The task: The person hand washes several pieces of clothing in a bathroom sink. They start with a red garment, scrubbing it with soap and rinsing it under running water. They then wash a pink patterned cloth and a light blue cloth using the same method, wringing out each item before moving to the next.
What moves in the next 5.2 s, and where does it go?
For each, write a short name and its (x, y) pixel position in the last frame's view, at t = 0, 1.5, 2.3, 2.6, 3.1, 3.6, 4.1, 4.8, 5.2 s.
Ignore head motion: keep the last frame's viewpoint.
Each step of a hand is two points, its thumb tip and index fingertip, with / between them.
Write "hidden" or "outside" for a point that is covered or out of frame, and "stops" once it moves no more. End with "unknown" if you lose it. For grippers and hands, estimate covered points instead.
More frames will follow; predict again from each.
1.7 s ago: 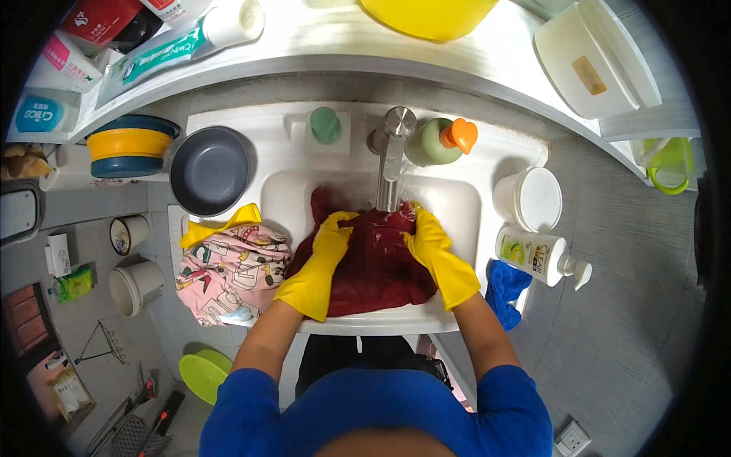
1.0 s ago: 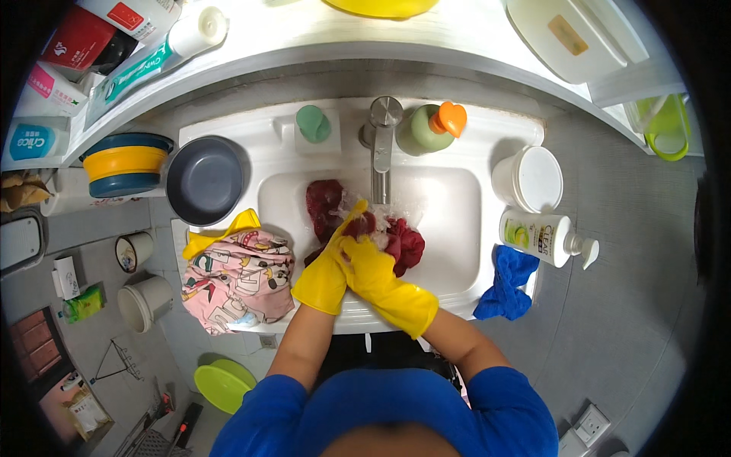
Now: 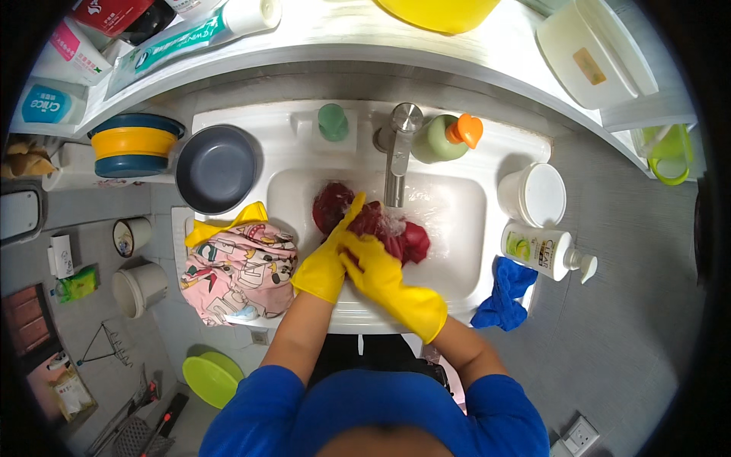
dark red garment: (371, 226) (390, 240) (365, 252) (365, 250) (367, 258) (367, 257) (377, 271) (373, 229) (373, 249)
left hand: (356, 207)/(371, 208) (365, 258)/(359, 239) (319, 294)/(325, 287) (341, 303)/(335, 277) (328, 296)/(321, 291) (354, 323)/(354, 296) (345, 312)/(350, 299) (348, 198)/(348, 190) (358, 202)/(359, 196)
right hand: (344, 256)/(344, 237) (432, 242)/(433, 233) (423, 293)/(418, 278) (397, 293)/(410, 269) (419, 283)/(414, 268) (371, 308)/(372, 294) (399, 296)/(397, 282) (398, 197)/(414, 180) (381, 220)/(384, 207)

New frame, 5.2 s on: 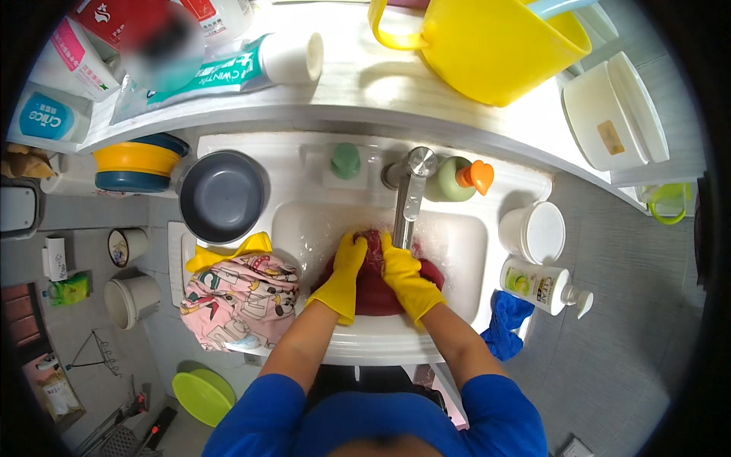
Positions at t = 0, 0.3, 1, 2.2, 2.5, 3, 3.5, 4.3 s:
dark red garment: (375, 280) (385, 260) (377, 271) (361, 263) (451, 268) (388, 310) (368, 305) (334, 250)
left hand: (362, 233)/(363, 227) (373, 234)/(390, 232) (363, 242)/(353, 231) (390, 311)/(359, 253) (359, 247)/(343, 226) (391, 320)/(404, 299) (320, 317)/(373, 298) (356, 267)/(355, 261)
right hand: (384, 252)/(387, 239) (351, 275)/(355, 255) (408, 244)/(407, 239) (399, 413)/(402, 356) (540, 302)/(543, 263) (417, 284)/(371, 288) (390, 304)/(341, 294) (337, 300)/(331, 308)

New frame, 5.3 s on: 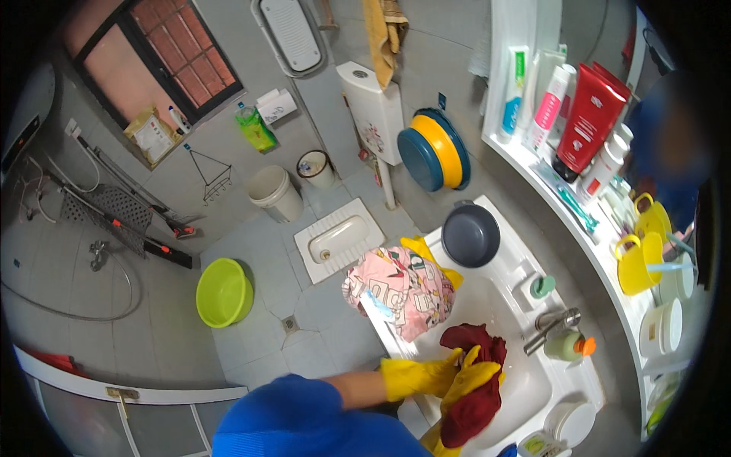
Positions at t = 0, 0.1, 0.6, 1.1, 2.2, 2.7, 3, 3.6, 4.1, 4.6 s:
dark red garment: (474, 383) (479, 374) (496, 343) (473, 372) (460, 372) (488, 316) (493, 225) (483, 234) (475, 234) (472, 227)
left hand: (466, 351)/(479, 366) (483, 348)/(496, 361) (494, 373)/(497, 364) (491, 343)/(489, 339) (492, 335)/(490, 330) (488, 278)/(492, 271) (483, 179)/(485, 170) (495, 225)/(496, 191) (478, 214)/(471, 179) (457, 212)/(447, 182)
right hand: (491, 369)/(483, 359) (494, 367)/(485, 359) (484, 345)/(478, 344) (471, 357)/(463, 358) (447, 348)/(446, 344) (463, 323)/(484, 307) (468, 291)/(483, 279) (478, 337)/(474, 336) (480, 345)/(474, 339) (474, 275)/(465, 282)

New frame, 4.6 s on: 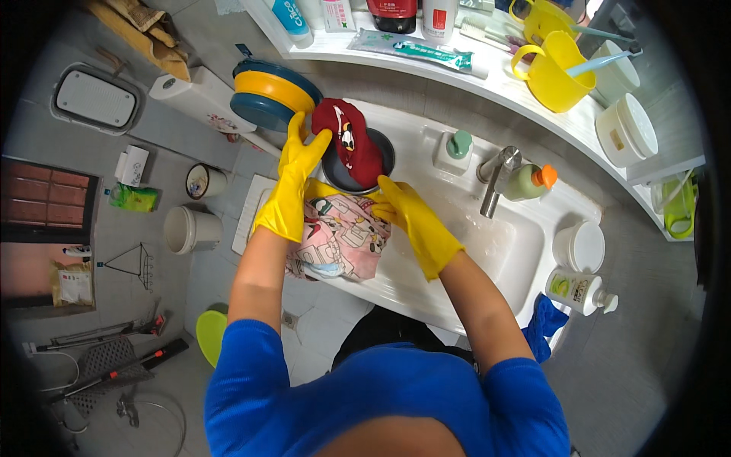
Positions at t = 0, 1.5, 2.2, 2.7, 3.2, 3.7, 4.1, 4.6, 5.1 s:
pink patterned garment: (340, 236) (340, 232) (216, 224) (316, 238) (275, 351) (274, 300) (481, 284) (464, 263) (484, 265)
light blue cloth: (326, 270) hidden (219, 293) (313, 269) (345, 274) (329, 254) (317, 239) stops
left hand: (326, 135)/(300, 115) (342, 249)/(349, 232) (146, 228)/(147, 208) (230, 243)/(235, 224) (135, 364)/(128, 351) (215, 307)/(210, 283) (388, 242)/(396, 218) (429, 268)/(437, 249) (485, 229)/(488, 233)
right hand: (383, 179)/(382, 189) (417, 182)/(425, 174) (459, 256)/(455, 245) (338, 293)/(331, 273) (351, 262)/(338, 244) (341, 354)/(327, 290) (508, 277)/(526, 238) (501, 292)/(502, 287) (489, 295)/(506, 276)

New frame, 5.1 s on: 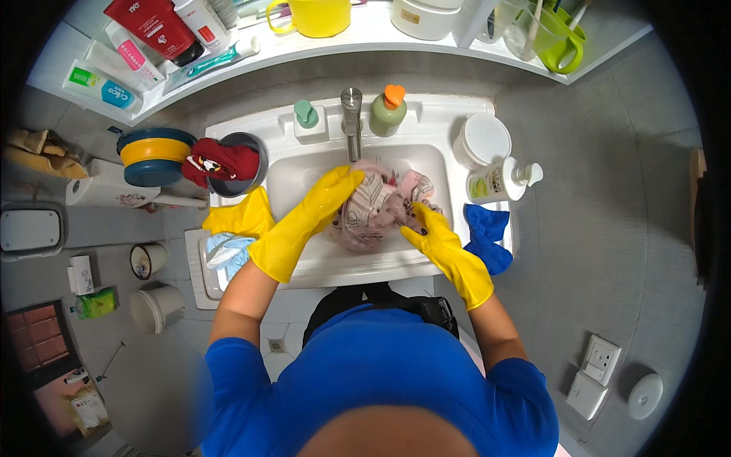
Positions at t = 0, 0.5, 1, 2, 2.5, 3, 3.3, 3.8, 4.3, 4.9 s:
pink patterned garment: (379, 206) (374, 216) (354, 218) (383, 206) (347, 192) (359, 168) (371, 177) (362, 194) (357, 250) (363, 221)
left hand: (358, 173)/(369, 175) (340, 179)/(366, 180) (329, 178)/(350, 181) (315, 186)/(314, 173) (210, 148)/(225, 120) (210, 137)/(209, 105) (218, 153)/(225, 144) (210, 179)/(215, 138) (248, 258)/(265, 236) (363, 228)/(372, 229)
right hand: (407, 230)/(417, 205) (412, 211)/(416, 196) (375, 210)/(373, 192) (456, 168)/(448, 144) (489, 107)/(471, 101) (528, 73)/(512, 53) (515, 100)/(505, 92) (511, 138)/(508, 131) (455, 246)/(447, 233) (384, 197)/(381, 207)

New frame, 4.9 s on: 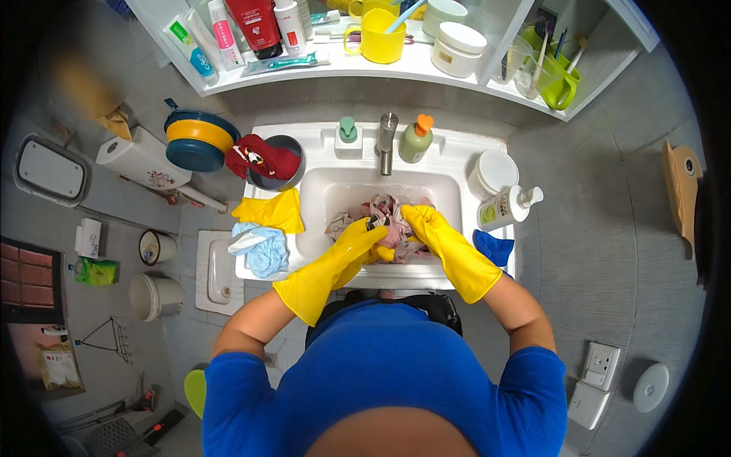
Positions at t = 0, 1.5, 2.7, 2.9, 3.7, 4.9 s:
pink patterned garment: (383, 226) (509, 83) (393, 220) (382, 222) (386, 221) (388, 217)
left hand: (383, 229)/(390, 232) (409, 200)/(409, 188) (339, 221)/(330, 197) (361, 231)/(360, 204) (382, 213)/(381, 201) (381, 193)/(382, 181)
right hand: (403, 209)/(398, 219) (609, 122)/(592, 91) (431, 204)/(433, 198) (410, 226)/(420, 201) (396, 204)/(397, 203) (347, 261)/(348, 259)

